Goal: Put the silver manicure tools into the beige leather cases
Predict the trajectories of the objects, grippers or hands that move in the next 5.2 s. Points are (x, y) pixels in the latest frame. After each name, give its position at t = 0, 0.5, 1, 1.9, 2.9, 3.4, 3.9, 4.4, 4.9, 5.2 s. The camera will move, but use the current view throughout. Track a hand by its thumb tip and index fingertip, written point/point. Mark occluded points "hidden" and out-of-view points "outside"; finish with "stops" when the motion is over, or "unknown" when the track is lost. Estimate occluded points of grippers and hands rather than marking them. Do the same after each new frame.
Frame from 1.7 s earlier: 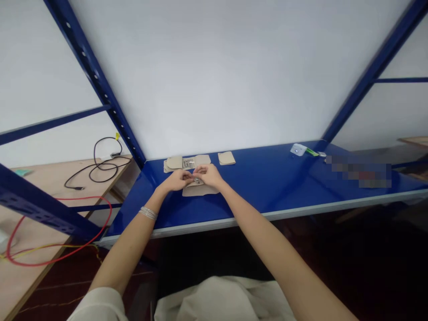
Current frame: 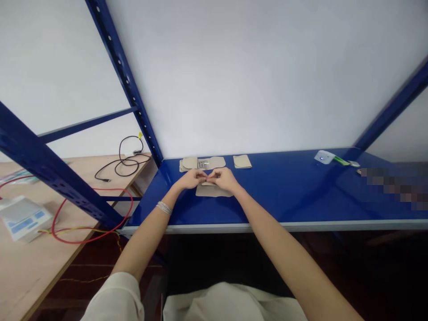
left hand: (207, 180)/(209, 180) (206, 182)/(209, 182) (204, 184)/(208, 184) (203, 185)/(206, 184) (204, 185)/(205, 181) (202, 186)/(204, 181) stops
right hand: (207, 180)/(208, 179) (212, 175)/(212, 174) (209, 185)/(210, 183) (209, 189)/(208, 190) (208, 187)/(207, 190) (207, 186)/(206, 187) (211, 184)/(206, 182) (213, 183)/(208, 183) (214, 179)/(210, 181) (211, 179)/(209, 182)

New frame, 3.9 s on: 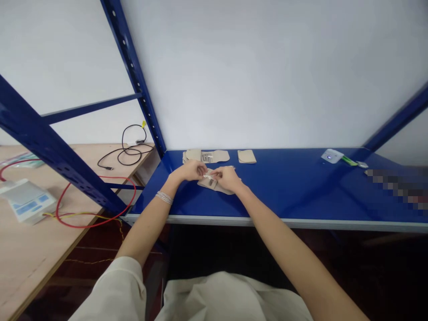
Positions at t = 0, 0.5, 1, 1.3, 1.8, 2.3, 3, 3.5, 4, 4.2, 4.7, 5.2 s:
beige leather manicure case: (217, 182) (219, 183) (223, 181) (223, 181) (223, 182) (224, 179) (221, 177) (221, 177) (220, 174) (219, 172) stops
left hand: (201, 178)/(207, 173) (201, 178)/(209, 176) (204, 179)/(211, 176) (202, 179)/(210, 177) (206, 180)/(209, 176) (205, 172)/(209, 169) (215, 171)/(214, 169) (212, 175)/(213, 166) (214, 166)/(214, 165) (214, 161)/(212, 163) (219, 153)/(211, 163) (215, 154)/(212, 165)
right hand: (215, 177)/(210, 175) (217, 176)/(212, 176) (217, 172)/(213, 174) (215, 172)/(212, 175) (220, 174)/(213, 173) (224, 173)/(217, 172) (219, 172)/(215, 171) (220, 168)/(218, 167) (221, 170)/(220, 173) (219, 168)/(220, 172) (223, 169)/(225, 174) (224, 173)/(227, 177)

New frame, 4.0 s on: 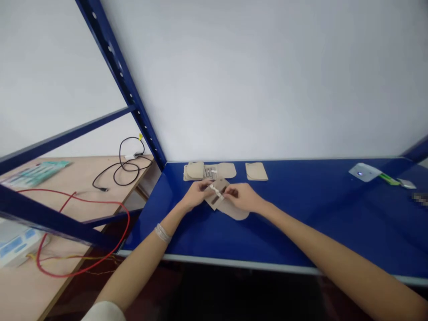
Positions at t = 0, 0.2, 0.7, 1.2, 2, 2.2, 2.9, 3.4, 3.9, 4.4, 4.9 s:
thin silver manicure pick: hidden hidden hidden (227, 185) (220, 191) (220, 192) (220, 193) (220, 193) (220, 194) (220, 193) (224, 192)
left hand: (218, 191)/(218, 186) (218, 185)/(216, 184) (223, 172)/(215, 184) (220, 172)/(216, 185) (221, 174)/(221, 179) stops
right hand: (226, 195)/(225, 198) (224, 191)/(225, 196) (229, 190)/(231, 197) (230, 197)/(233, 202) (229, 204)/(231, 211) stops

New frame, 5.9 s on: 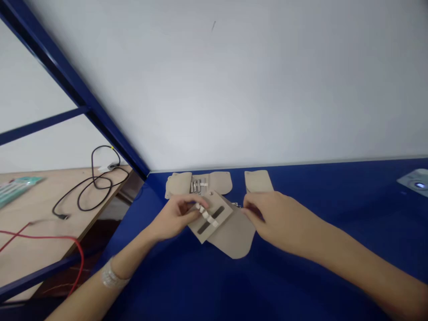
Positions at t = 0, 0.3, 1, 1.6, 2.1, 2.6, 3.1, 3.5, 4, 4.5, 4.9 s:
beige leather manicure case: (222, 224) (211, 274) (205, 258) (211, 253) (212, 253) (210, 254) (211, 252) (211, 252) (212, 255) stops
large silver nail clipper: (235, 212) (233, 212) (220, 210) (215, 219) (214, 222) (213, 225) (213, 225) (214, 221) (210, 227) (205, 228) (204, 230)
left hand: (204, 213)/(207, 212) (204, 244)/(209, 241) (201, 218)/(204, 216) (202, 215)/(204, 213) (203, 221)/(205, 215) (203, 221)/(206, 215) (205, 226)/(207, 212) (204, 226)/(207, 212) (207, 231)/(211, 214) stops
right hand: (247, 207)/(252, 217) (241, 214)/(240, 212) (228, 208)/(224, 209) (223, 219)/(217, 218) (222, 221)/(216, 221) (220, 225)/(214, 225) (218, 226)/(215, 222) (223, 221)/(219, 220) (219, 225)/(214, 224) (219, 229)/(210, 229) (218, 218)/(215, 219)

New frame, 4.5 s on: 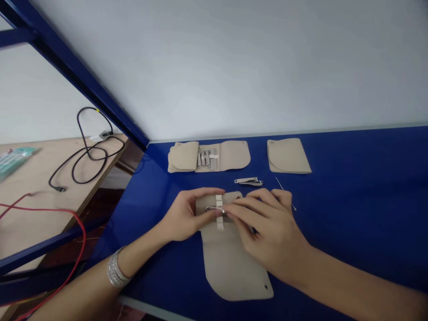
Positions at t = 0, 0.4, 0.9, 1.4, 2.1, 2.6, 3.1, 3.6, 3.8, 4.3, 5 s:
beige leather manicure case: (230, 243) (230, 243) (226, 246) (227, 245) (230, 250) (228, 251) (228, 249) (230, 252) (231, 254) (233, 247) (235, 219)
thin silver manicure pick: (286, 193) (286, 193) (286, 193) (286, 193) (286, 193) (286, 193) (286, 193) (286, 193) (286, 193) (273, 187) (261, 181)
large silver nail clipper: (217, 210) (216, 212) (215, 211) (219, 212) (222, 216) (220, 217) (219, 215) (220, 218) (221, 219) (220, 215) (213, 208)
medium silver nail clipper: (249, 182) (249, 182) (245, 183) (245, 189) (224, 208) (219, 209) (219, 209) (220, 211) (221, 213) (219, 209) (209, 203)
small silver nail clipper: (247, 179) (247, 179) (247, 179) (247, 179) (247, 179) (247, 179) (236, 188) (225, 204) (220, 207) (217, 203) (209, 194)
left hand: (223, 213)/(225, 193) (222, 214)/(225, 194) (221, 214)/(223, 195) (219, 205)/(223, 194) (221, 211)/(225, 197) (222, 211)/(225, 199) (218, 204)/(222, 195) (219, 206)/(225, 198) (220, 207)/(226, 197) (220, 209)/(223, 193) (211, 193)/(214, 187)
right hand: (236, 211)/(225, 212) (236, 200)/(232, 200) (259, 186)/(254, 187) (256, 189)/(251, 193) (237, 206)/(228, 213) (252, 179)/(245, 174) (249, 185)/(247, 187) (236, 202)/(233, 205) (231, 202)/(229, 208) (243, 189)/(241, 191) (264, 182)/(261, 185)

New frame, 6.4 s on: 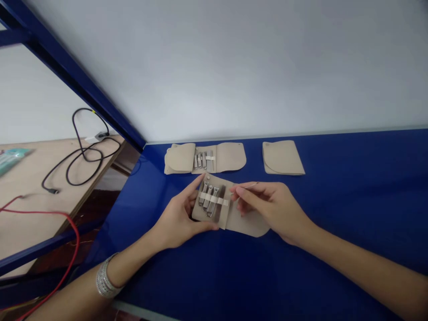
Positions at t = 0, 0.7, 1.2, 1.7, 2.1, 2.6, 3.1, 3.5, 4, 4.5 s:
beige leather manicure case: (229, 206) (229, 214) (233, 222) stops
thin silver manicure pick: (232, 193) (231, 195) (237, 195) (236, 196) (229, 204) (225, 214) (224, 220) (221, 224) stops
large silver nail clipper: (213, 202) (212, 210) stops
medium silver nail clipper: (207, 199) (207, 205) stops
small silver nail clipper: (203, 195) (202, 200) (203, 206) stops
left hand: (220, 229)/(203, 173) (219, 234)/(210, 182) (217, 231)/(214, 185) (222, 228)/(214, 187) (220, 218)/(213, 186) stops
right hand: (234, 188)/(230, 193) (232, 193)/(232, 195) (230, 199)/(235, 189) (230, 201)/(237, 188) (228, 202)/(230, 198) (227, 207)/(229, 205) (227, 208)/(228, 209) (230, 211)/(234, 213) (233, 214)/(237, 215) (231, 219)/(240, 217)

